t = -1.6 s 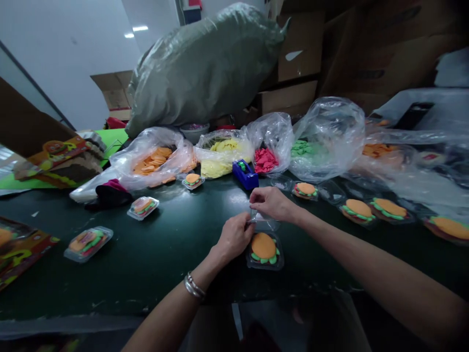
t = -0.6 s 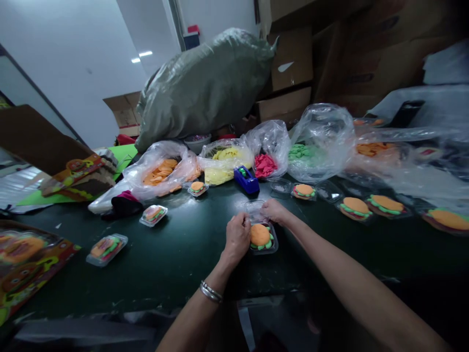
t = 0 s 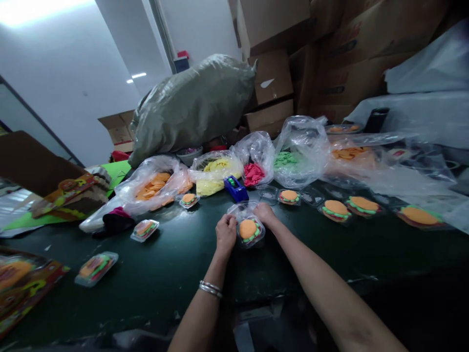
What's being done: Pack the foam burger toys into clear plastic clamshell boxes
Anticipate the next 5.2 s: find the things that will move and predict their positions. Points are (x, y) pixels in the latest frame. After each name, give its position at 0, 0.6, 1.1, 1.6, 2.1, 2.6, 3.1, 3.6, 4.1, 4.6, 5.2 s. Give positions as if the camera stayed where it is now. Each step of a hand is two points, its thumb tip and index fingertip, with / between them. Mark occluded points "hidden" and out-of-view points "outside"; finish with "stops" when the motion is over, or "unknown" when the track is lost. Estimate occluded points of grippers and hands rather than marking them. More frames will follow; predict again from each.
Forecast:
foam burger toy: (249, 231) (231, 238) (235, 242) (237, 243) (238, 244) (238, 249) (239, 249) (253, 348) outside outside outside
clear plastic clamshell box: (248, 227) (232, 236) (235, 243) (237, 244) (237, 244) (237, 249) (239, 249) (250, 344) outside outside outside
left hand: (235, 215)/(236, 218) (221, 227)/(225, 215) (221, 240)/(233, 229) (238, 255)/(236, 232) (238, 259)/(237, 237) (231, 237)/(232, 239) (232, 237)/(230, 240) (234, 320)/(235, 325) outside outside outside
right hand: (250, 208)/(252, 206) (274, 213)/(278, 204) (245, 254)/(236, 232) (247, 254)/(235, 235) (246, 257)/(236, 240) (249, 257)/(237, 238) (248, 256)/(236, 239) (259, 314)/(262, 319) outside outside outside

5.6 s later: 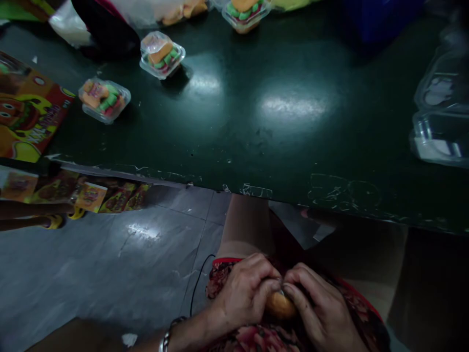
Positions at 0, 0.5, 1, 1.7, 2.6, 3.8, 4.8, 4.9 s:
foam burger toy: (280, 304) (282, 297) (286, 304) (295, 281) (304, 301) (338, 140) (320, 123) (322, 120)
clear plastic clamshell box: (280, 302) (282, 295) (286, 302) (295, 278) (305, 299) (343, 141) (325, 125) (327, 120)
left hand: (277, 280)/(282, 290) (280, 279)/(285, 278) (280, 277)/(284, 286) (289, 262)/(296, 261) (300, 266)/(300, 268) (325, 182)/(378, 94) (334, 133)/(321, 102) (339, 128)/(322, 103)
right hand: (290, 283)/(288, 296) (291, 277)/(286, 283) (294, 279)/(290, 291) (311, 258)/(301, 262) (327, 283)/(318, 285) (385, 112)/(373, 116) (378, 147)/(365, 143) (373, 167)/(348, 167)

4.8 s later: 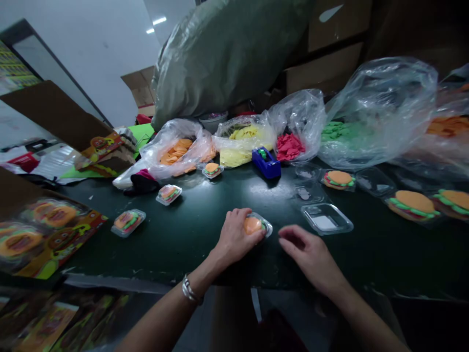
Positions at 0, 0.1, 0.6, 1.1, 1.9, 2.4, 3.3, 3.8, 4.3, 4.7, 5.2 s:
foam burger toy: (254, 226) (253, 224) (259, 228) (257, 223) (259, 224) (261, 225) (262, 246) (269, 255) (273, 254) (279, 270) (265, 243)
clear plastic clamshell box: (256, 227) (256, 224) (261, 228) (259, 224) (262, 225) (263, 225) (265, 247) (272, 256) (275, 255) (281, 271) (267, 245)
left hand: (261, 231)/(252, 214) (262, 229)/(252, 215) (264, 223)/(258, 218) (262, 222)/(256, 213) (264, 244)/(264, 212) (258, 243)/(272, 219) (239, 269)/(272, 246) (240, 275)/(277, 257) (246, 279)/(279, 253) (264, 271)/(286, 245) (253, 234)/(268, 216)
right hand: (276, 240)/(276, 236) (274, 253)/(271, 253) (260, 251)/(259, 262) (256, 247)/(259, 258) (260, 243)/(259, 250) (257, 244)/(256, 254) (294, 255)/(285, 244) (289, 244)/(281, 236) (286, 247)/(279, 235) (285, 261)/(278, 243) (278, 236)/(279, 218)

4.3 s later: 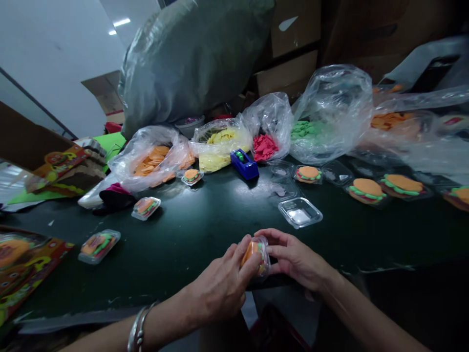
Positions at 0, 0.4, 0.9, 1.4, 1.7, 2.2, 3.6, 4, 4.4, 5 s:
foam burger toy: (254, 256) (261, 271) (246, 247) (248, 243) (250, 242) (256, 242) (249, 254) (251, 254) (256, 251) (265, 269)
clear plastic clamshell box: (256, 257) (263, 272) (248, 248) (248, 244) (251, 242) (257, 243) (248, 257) (250, 256) (255, 252) (264, 268)
left hand: (231, 287)/(260, 254) (248, 275)/(266, 245) (235, 239)/(247, 219) (239, 241)/(245, 217) (242, 235)/(247, 219) (249, 244)/(254, 224) (238, 262)/(228, 229) (240, 243)/(237, 244) (243, 240)/(240, 241) (246, 263)/(244, 269)
right hand: (265, 248)/(258, 237) (265, 262)/(257, 245) (258, 237)/(258, 220) (251, 265)/(255, 233) (253, 262)/(256, 233) (253, 260)/(258, 236) (256, 264)/(245, 240) (258, 266)/(248, 242) (257, 263)/(251, 236) (274, 253)/(275, 258)

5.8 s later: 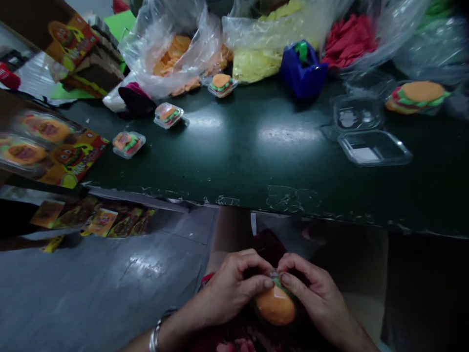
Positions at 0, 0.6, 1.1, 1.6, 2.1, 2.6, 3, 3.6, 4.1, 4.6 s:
foam burger toy: (276, 302) (268, 291) (281, 292) (277, 298) (278, 291) (275, 296) (271, 297) (262, 292) (257, 272) (266, 265)
clear plastic clamshell box: (276, 301) (269, 289) (281, 289) (277, 297) (278, 289) (275, 295) (271, 296) (262, 291) (257, 271) (266, 265)
left hand: (269, 282)/(275, 282) (260, 262)/(254, 265) (267, 266)/(255, 269) (276, 278)/(277, 267) (267, 272)/(273, 262) (271, 274)/(270, 280) (265, 274)/(263, 281) (245, 274)/(243, 278) (239, 254)/(235, 259) (247, 247)/(241, 251)
right hand: (280, 273)/(280, 284) (272, 257)/(273, 259) (303, 274)/(300, 282) (282, 266)/(285, 275) (299, 281)/(303, 296) (291, 287)/(299, 302) (284, 286)/(287, 301) (278, 286)/(281, 292) (272, 254)/(273, 258) (284, 277)/(296, 293)

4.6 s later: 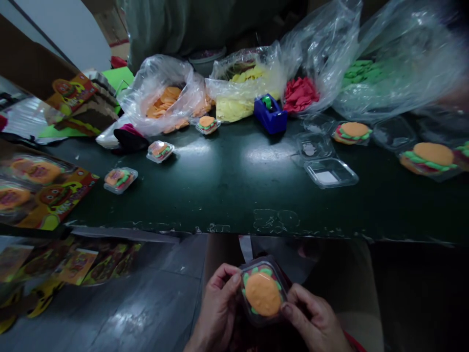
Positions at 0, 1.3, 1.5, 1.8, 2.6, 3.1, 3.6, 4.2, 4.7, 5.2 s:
foam burger toy: (262, 292) (276, 302) (281, 322) outside outside (271, 332) (263, 346) outside (281, 311) (295, 257)
clear plastic clamshell box: (263, 291) (276, 302) (281, 321) (289, 351) outside (271, 329) (263, 343) outside (280, 308) (293, 255)
left hand: (242, 274)/(238, 280) (258, 272)/(252, 276) (267, 289)/(262, 288) (299, 327)/(296, 313) (286, 340)/outside (269, 300)/(273, 301) (262, 314)/(266, 321) (259, 341)/(259, 345) (283, 327)/(281, 279) (299, 254)/(295, 242)
right hand: (281, 302)/(296, 320) (297, 285)/(309, 307) (305, 304)/(315, 326) (298, 322)/(310, 343) (298, 347)/outside (278, 302)/(280, 316) (272, 314)/(268, 327) (264, 336)/(265, 351) (293, 286)/(289, 283) (304, 284)/(296, 247)

